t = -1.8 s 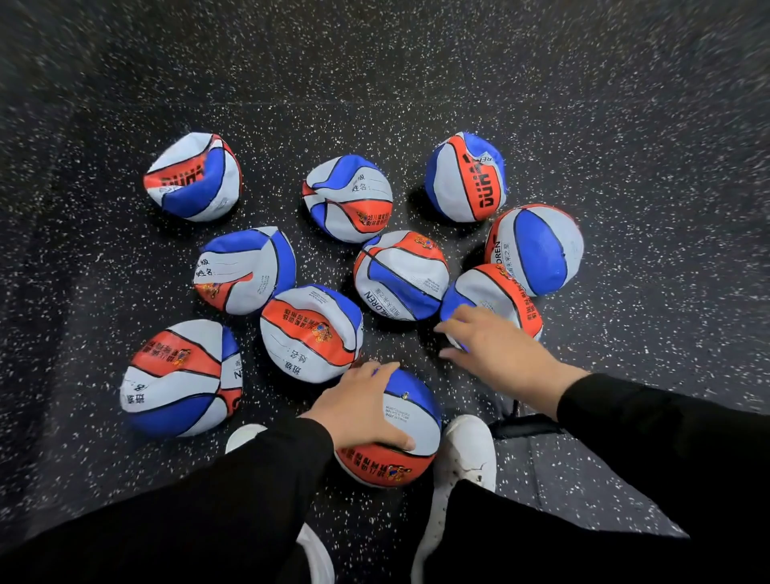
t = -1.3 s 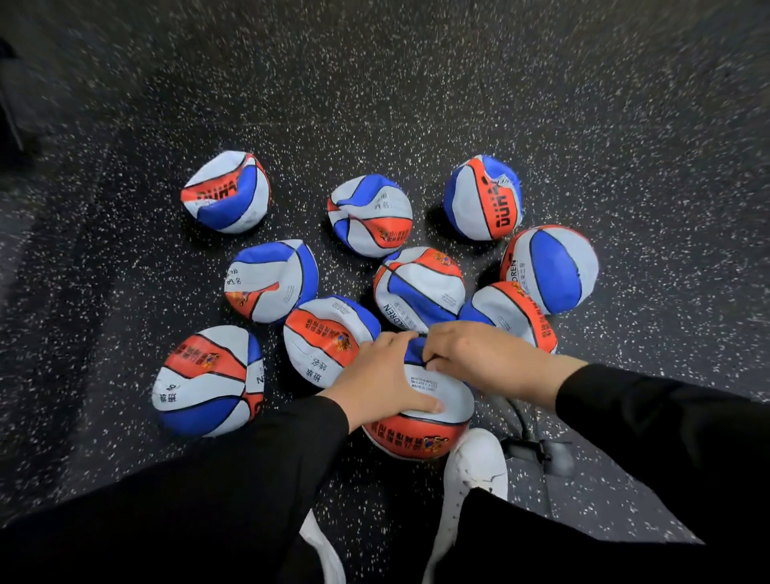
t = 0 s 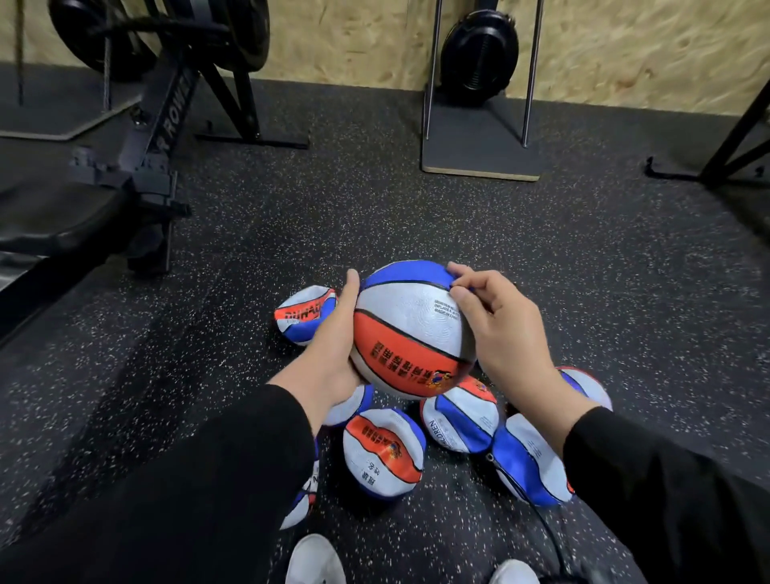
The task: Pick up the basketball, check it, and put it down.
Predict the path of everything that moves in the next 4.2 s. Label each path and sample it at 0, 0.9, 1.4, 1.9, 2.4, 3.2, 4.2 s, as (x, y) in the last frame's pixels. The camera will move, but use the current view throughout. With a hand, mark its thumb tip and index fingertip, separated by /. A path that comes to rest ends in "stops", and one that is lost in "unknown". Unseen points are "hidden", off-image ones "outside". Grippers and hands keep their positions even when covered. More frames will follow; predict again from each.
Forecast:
red, white and blue basketball: (413, 329) (430, 299) (424, 292) (421, 300) (423, 320) (414, 339) (392, 330)
small metal inflation needle: hidden (486, 273) (486, 271) (486, 278) (480, 290) (471, 308) (468, 283)
left hand: (365, 273)/(396, 308) (407, 270)/(380, 262) (402, 267)/(371, 256) (402, 269)/(368, 262) (406, 276)/(375, 279) (386, 291)/(384, 304) (353, 292)/(367, 318)
right hand: (455, 293)/(452, 296) (493, 277)/(486, 276) (497, 277)/(489, 270) (489, 283)/(484, 277) (479, 292)/(493, 315) (459, 314)/(472, 312) (480, 277)/(465, 300)

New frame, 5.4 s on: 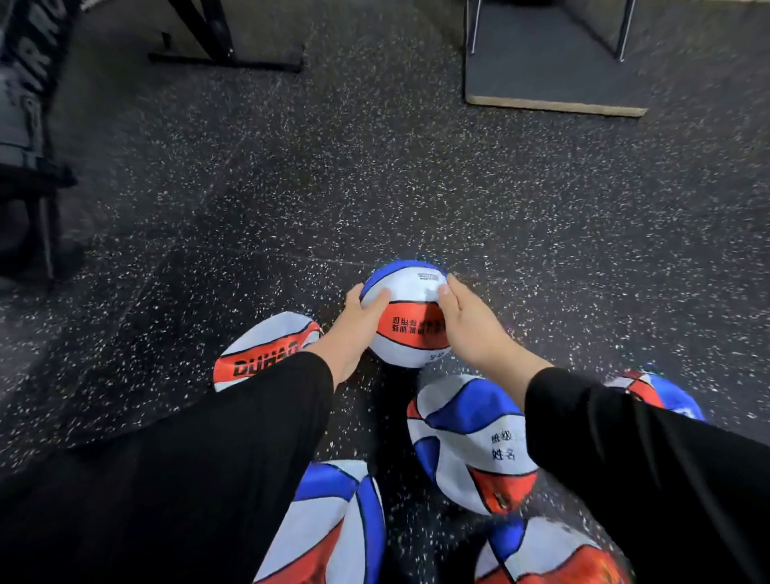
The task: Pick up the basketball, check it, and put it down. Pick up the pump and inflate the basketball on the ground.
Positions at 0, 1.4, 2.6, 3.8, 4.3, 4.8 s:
left hand: (397, 285)/(365, 283) outside outside outside outside outside

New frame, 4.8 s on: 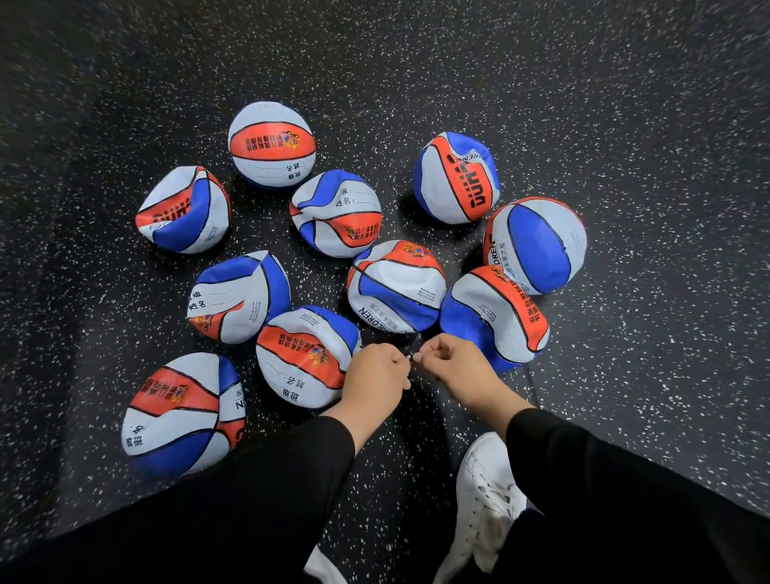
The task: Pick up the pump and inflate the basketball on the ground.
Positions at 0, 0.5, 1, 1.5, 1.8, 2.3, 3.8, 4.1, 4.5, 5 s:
red, white and blue basketball: (307, 355) (307, 355) (307, 355) (307, 355) (307, 355) (310, 356) (173, 322) (176, 282) (187, 334) (317, 355)
black hand pump with hose: (417, 353) (420, 346) (421, 346) (421, 345) (428, 335) (439, 339) (523, 557) stops
small metal inflation needle: (409, 358) hidden hidden hidden (413, 346) (420, 345) hidden hidden hidden hidden
left hand: (397, 360)/(401, 377) (402, 355)/(402, 351) (405, 353)/(407, 348) (405, 344)/(411, 345) (360, 305)/(362, 331) (321, 343)/(256, 358) (158, 337)/(155, 231) (203, 391)/(121, 161) (175, 510)/(108, 133) (329, 360)/(306, 282)
right hand: (417, 359)/(422, 358) (423, 357)/(425, 329) (415, 358)/(429, 340) (414, 353)/(425, 356) (423, 343)/(424, 340) (427, 342)/(428, 339) (222, 292)/(354, 184) (271, 215)/(267, 211) (291, 261)/(282, 258) (347, 316)/(342, 331)

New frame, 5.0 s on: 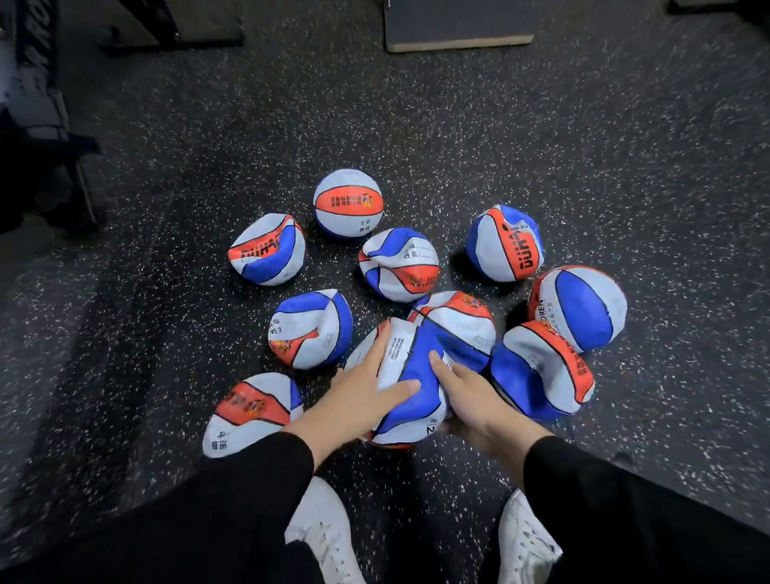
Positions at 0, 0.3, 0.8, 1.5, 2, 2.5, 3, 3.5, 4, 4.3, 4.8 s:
red, white and blue basketball: (399, 382) (401, 392) (398, 389) (406, 400) (436, 424) (440, 424) (439, 424) (441, 424) (438, 426) (438, 425) (466, 433)
black hand pump with hose: (622, 461) (622, 461) (622, 461) (472, 392) (485, 386) (485, 382) (486, 381) (473, 383) (584, 478) (584, 479) (473, 383)
left hand: (417, 385)/(392, 319) (408, 398)/(392, 348) (402, 389)/(390, 350) (420, 405)/(408, 356) (450, 411)/(441, 374) (457, 410)/(446, 375) (454, 408)/(446, 372) (459, 411)/(447, 372) (458, 411)/(447, 372) (455, 406)/(449, 373) (475, 406)/(453, 373)
right hand: (427, 351)/(416, 365) (456, 372)/(451, 385) (472, 419)/(468, 400) (471, 397)/(465, 375) (478, 387)/(474, 387) (472, 387)/(481, 385) (472, 386)/(480, 384) (476, 392)/(472, 370) (466, 405)/(461, 390) (466, 406)/(457, 393) (482, 392)/(471, 367)

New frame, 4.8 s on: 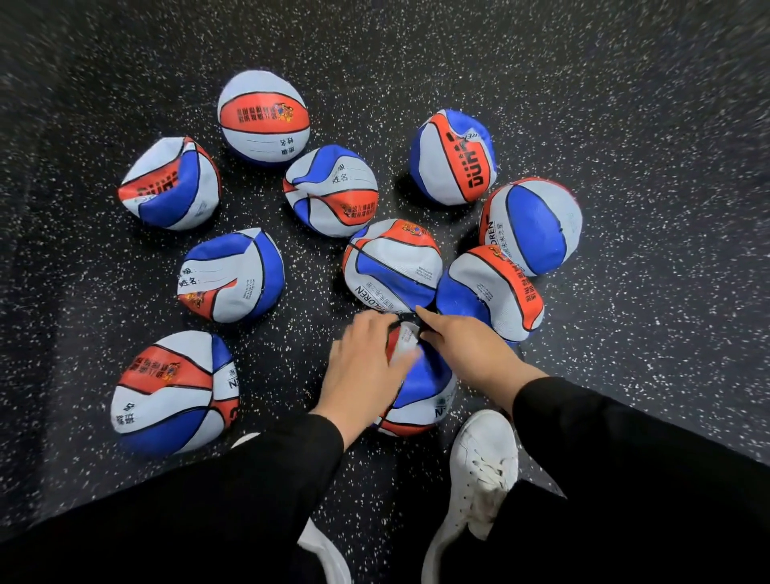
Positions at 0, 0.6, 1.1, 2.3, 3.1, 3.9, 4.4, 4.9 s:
black hand pump with hose: (415, 320) (547, 422) (529, 414) (565, 405) (545, 398) (525, 405) (558, 388) (526, 405)
left hand: (415, 346)/(392, 312) (411, 380)/(403, 319) (407, 390)/(402, 323) (418, 388)/(400, 317) (420, 391)/(395, 323) (415, 385)/(387, 315) stops
right hand: (425, 329)/(414, 303) (541, 437)/(520, 364) (532, 384)/(545, 396) (583, 348)/(597, 368) (551, 341)/(563, 366) (527, 368)/(537, 390) (584, 325)/(588, 340) (531, 393)/(533, 397)

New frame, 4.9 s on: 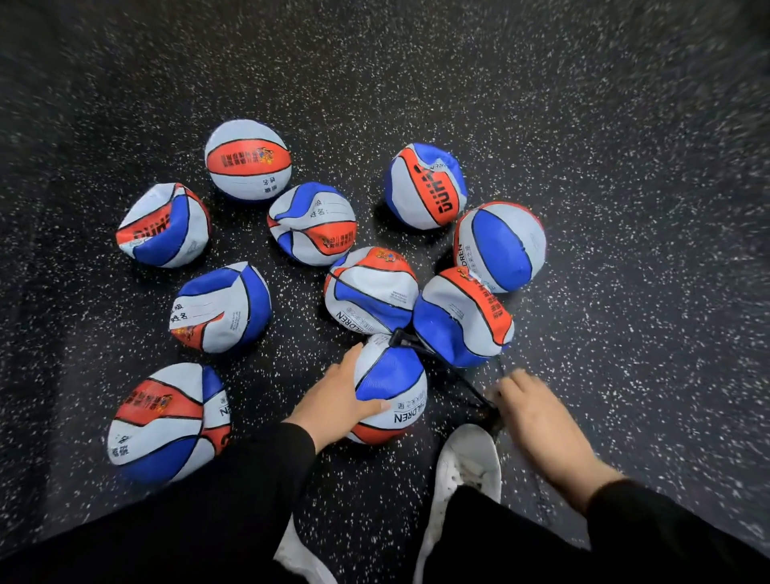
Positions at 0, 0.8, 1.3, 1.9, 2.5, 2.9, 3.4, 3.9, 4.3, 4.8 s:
black hand pump with hose: (493, 418) (498, 414) (493, 420) (495, 418) (503, 408) (493, 420) (488, 420) (511, 403) (491, 420) (492, 418)
left hand: (391, 404)/(363, 340) (389, 402)/(366, 337) (387, 404)/(365, 335) (391, 403)/(366, 332) (392, 399)/(369, 329) (393, 393)/(362, 329) (395, 397)/(366, 330) (383, 370)/(344, 339) (396, 386)/(349, 337) (393, 388)/(338, 339)
right hand: (500, 406)/(501, 410) (508, 398)/(502, 390) (504, 415)/(506, 423) (505, 401)/(503, 409) (518, 370)/(510, 376) (501, 420)/(494, 421) (498, 415)/(492, 410) (532, 356)/(517, 349) (506, 422)/(493, 415) (508, 404)/(499, 398)

